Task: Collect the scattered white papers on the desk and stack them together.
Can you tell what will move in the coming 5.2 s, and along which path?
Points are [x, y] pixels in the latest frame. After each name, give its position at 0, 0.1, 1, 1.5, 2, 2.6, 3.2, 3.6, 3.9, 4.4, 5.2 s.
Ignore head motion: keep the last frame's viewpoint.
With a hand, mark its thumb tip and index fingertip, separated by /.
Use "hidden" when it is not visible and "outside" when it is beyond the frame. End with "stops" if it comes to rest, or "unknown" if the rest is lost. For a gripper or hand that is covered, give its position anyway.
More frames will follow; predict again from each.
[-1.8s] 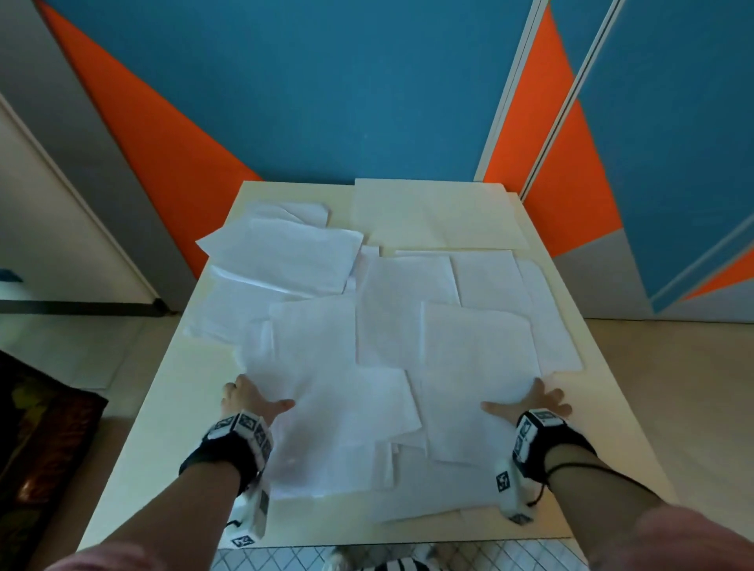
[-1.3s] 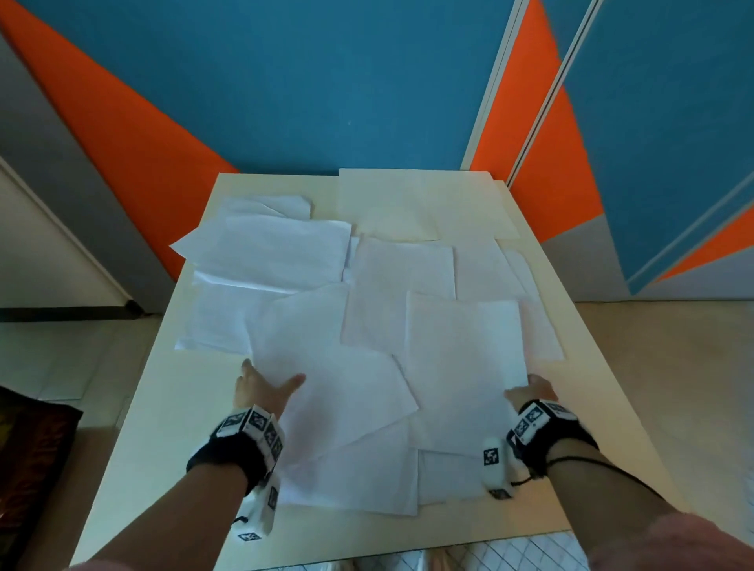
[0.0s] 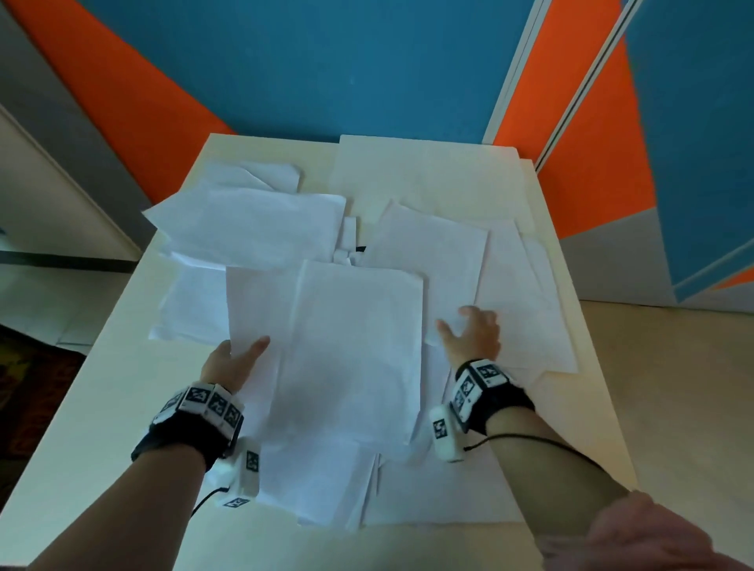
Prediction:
stack of white papers: [351, 371] [352, 369] [353, 359] [356, 373] [358, 375] [346, 359] [342, 347] [337, 342] [349, 349] [358, 363] [351, 363]
white paper sheet: [545, 300] [545, 300] [484, 281] [489, 306] [489, 306] [489, 306] [479, 298] [488, 295] [488, 295] [502, 298] [493, 296]
white paper sheet: [200, 200] [200, 200] [200, 200] [200, 200] [200, 200] [179, 219] [169, 260] [159, 261] [156, 263] [183, 257] [183, 257]
left hand: [265, 336]/[247, 347] [270, 342]/[247, 347] [275, 362]/[258, 349] [275, 363]/[257, 351] [281, 344]/[254, 339] [216, 322]/[220, 313] [209, 293]/[192, 272] [226, 306]/[220, 306] [212, 319]/[156, 283] [211, 318]/[194, 316] [270, 310]/[262, 308]
right hand: [440, 319]/[460, 312] [464, 313]/[486, 304] [486, 322]/[486, 326] [481, 390]/[531, 378] [507, 389]/[528, 389] [434, 389]/[451, 394] [415, 384]/[437, 383] [390, 381]/[424, 395] [422, 386]/[450, 387] [428, 393]/[438, 387] [463, 367]/[455, 366]

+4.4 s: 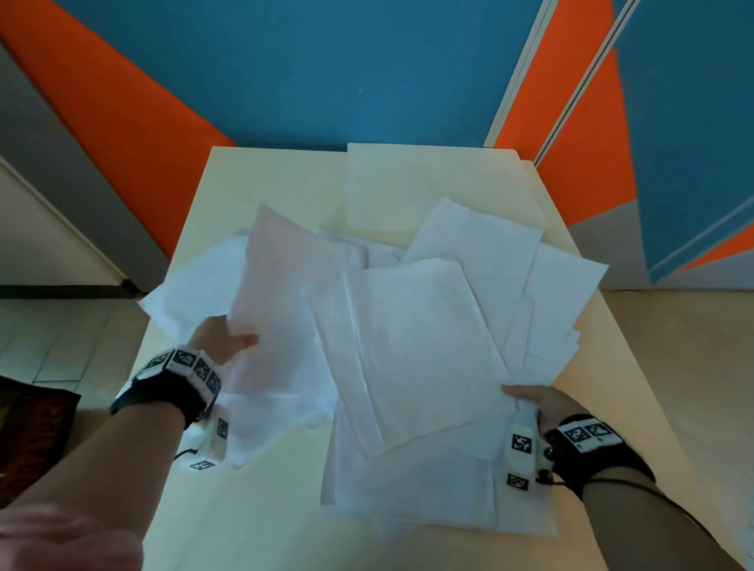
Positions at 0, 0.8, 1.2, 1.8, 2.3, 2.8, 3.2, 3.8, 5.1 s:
stack of white papers: [412, 371] [402, 371] [416, 379] [410, 379] [406, 379] [423, 379] [415, 358] [432, 359] [403, 357]
white paper sheet: [560, 294] [539, 293] [555, 293] [563, 298] [566, 290] [467, 328] [427, 302] [445, 302] [423, 310]
white paper sheet: [198, 288] [198, 288] [198, 288] [198, 288] [198, 288] [198, 288] [198, 288] [198, 288] [242, 282]
left hand: [254, 340]/[233, 339] [315, 326]/[302, 324] [345, 324]/[330, 314] [338, 332]/[328, 326] [340, 332]/[327, 323] [344, 308]/[329, 322] [379, 323]/[353, 316] [380, 315]/[332, 286] [259, 329]/[245, 329]
right hand: [493, 393]/[490, 386] [510, 364]/[504, 364] [501, 362]/[491, 362] [591, 344]/[581, 341] [524, 343]/[530, 337] [545, 352]/[549, 380] [457, 330]/[477, 316] [485, 329]/[498, 322] [458, 368]/[491, 346]

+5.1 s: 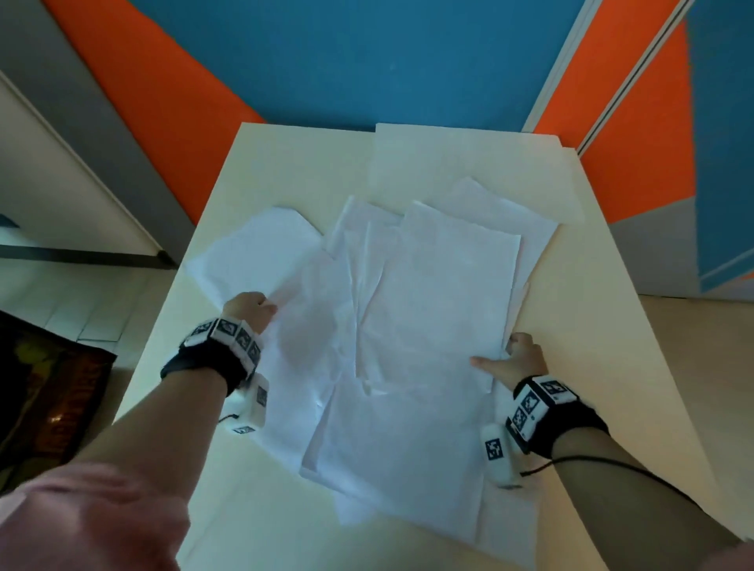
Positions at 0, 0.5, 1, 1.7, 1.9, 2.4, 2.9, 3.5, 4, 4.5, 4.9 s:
stack of white papers: [412, 347] [398, 344] [403, 340] [401, 349] [396, 346] [389, 345] [406, 350] [429, 343] [435, 324] [442, 319] [441, 319]
white paper sheet: [438, 300] [419, 295] [420, 293] [428, 296] hidden hidden hidden hidden hidden hidden hidden
white paper sheet: [257, 259] [259, 276] [274, 281] [329, 172] [385, 297] [386, 316] [405, 325] hidden hidden hidden hidden
left hand: [270, 306]/[259, 306] [288, 324]/[294, 321] [268, 307]/[253, 307] [260, 173]/[245, 176] [334, 260]/[317, 248] [350, 292]/[322, 288] [365, 312]/[337, 312] [364, 348]/[346, 332] [334, 255]/[301, 268] [350, 271]/[340, 276] [344, 211]/[321, 186]
right hand: [469, 363]/[508, 344] [464, 339]/[499, 341] [453, 357]/[482, 342] [453, 356]/[482, 341] [464, 351]/[484, 340] [443, 324]/[465, 302] [484, 369]/[504, 360] [536, 416]/[578, 437] [544, 408]/[581, 422] [515, 372]/[533, 372] [530, 371]/[556, 385]

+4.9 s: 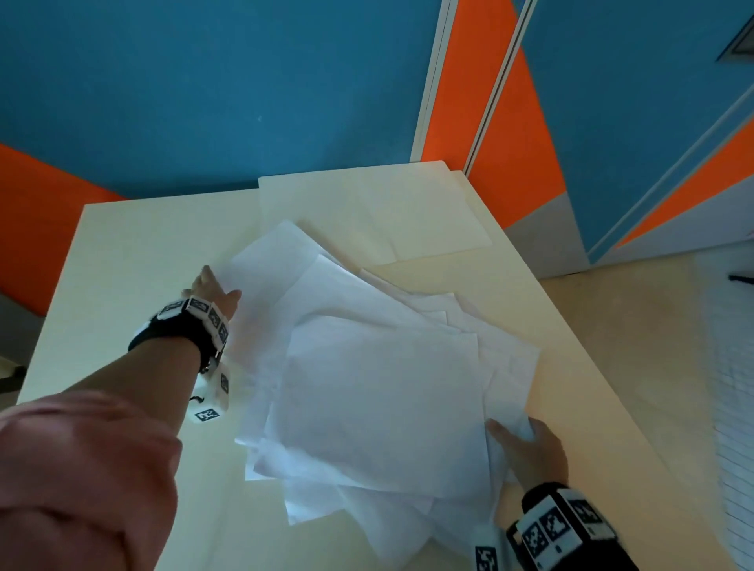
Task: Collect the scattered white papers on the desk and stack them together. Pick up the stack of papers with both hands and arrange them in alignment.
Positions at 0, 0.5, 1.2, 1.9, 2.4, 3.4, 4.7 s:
stack of white papers: [377, 389] [384, 394] [373, 415] [353, 443] [360, 458] [336, 326] [327, 304]
left hand: [236, 291]/[201, 267] [275, 322]/[268, 321] [297, 443]/[295, 521] [279, 437]/[253, 444] [300, 453]/[279, 449] [264, 382]/[232, 330] [230, 313]/[182, 273]
right hand: [482, 421]/[509, 423] [470, 414]/[490, 422] [410, 332]/[421, 295] [400, 383]/[411, 356] [406, 427]/[406, 402] [417, 356]/[423, 312] [413, 304]/[420, 278]

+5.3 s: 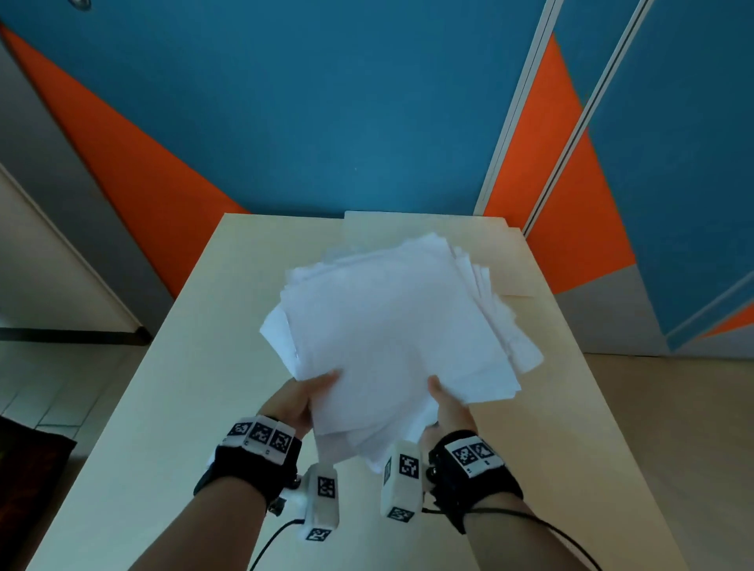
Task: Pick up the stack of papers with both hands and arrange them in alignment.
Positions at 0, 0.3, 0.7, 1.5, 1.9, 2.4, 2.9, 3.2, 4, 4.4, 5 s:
stack of white papers: [389, 344] [362, 383] [350, 391] [355, 325] [352, 326] [351, 334] [348, 322] [347, 318] [352, 323] [356, 324] [350, 316]
left hand: [352, 370]/[348, 363] [312, 408]/[295, 408] [285, 413]/[284, 411] [296, 350]/[290, 312] [297, 360]/[289, 319] [288, 355]/[283, 327] [285, 345]/[281, 321] [284, 346]/[282, 309] [285, 348]/[284, 330] [287, 343]/[288, 330] [288, 344]/[286, 311]
right hand: [425, 375]/[425, 405] [430, 413]/[432, 417] [434, 389]/[437, 374] [432, 347]/[442, 327] [429, 362]/[435, 350] [427, 356]/[435, 338] [414, 353]/[428, 336] [423, 345]/[433, 325] [464, 269]/[466, 273] [469, 290]/[461, 290] [410, 345]/[425, 319]

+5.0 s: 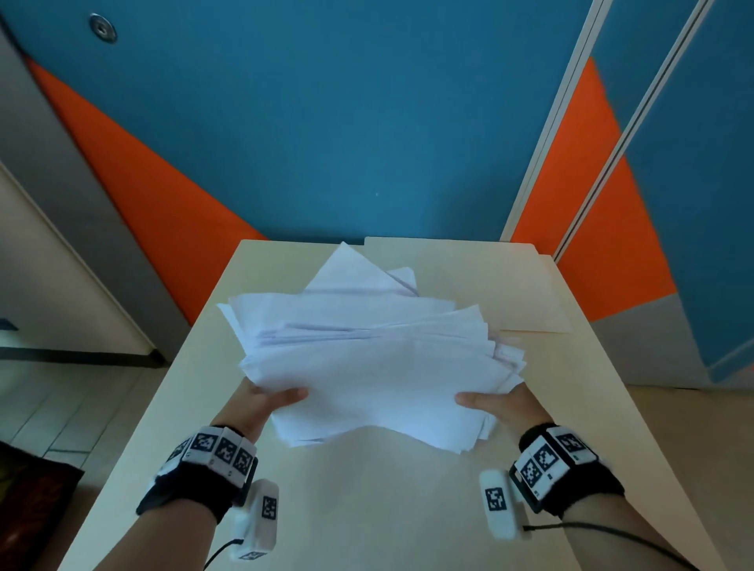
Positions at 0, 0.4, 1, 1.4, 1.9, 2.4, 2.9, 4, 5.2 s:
left hand: [308, 402]/[305, 357] [263, 321]/[208, 258] [331, 287]/[327, 284] [296, 289]/[286, 266] [293, 379]/[284, 367] [304, 382]/[296, 351] [267, 299]/[224, 255] [215, 350]/[186, 303] [267, 398]/[268, 371]
right hand: [448, 406]/[462, 369] [457, 386]/[464, 369] [451, 391]/[474, 371] [460, 390]/[507, 401] [462, 382]/[470, 384] [452, 384]/[467, 359] [455, 395]/[464, 373] [464, 395]/[463, 386] [450, 389]/[461, 381]

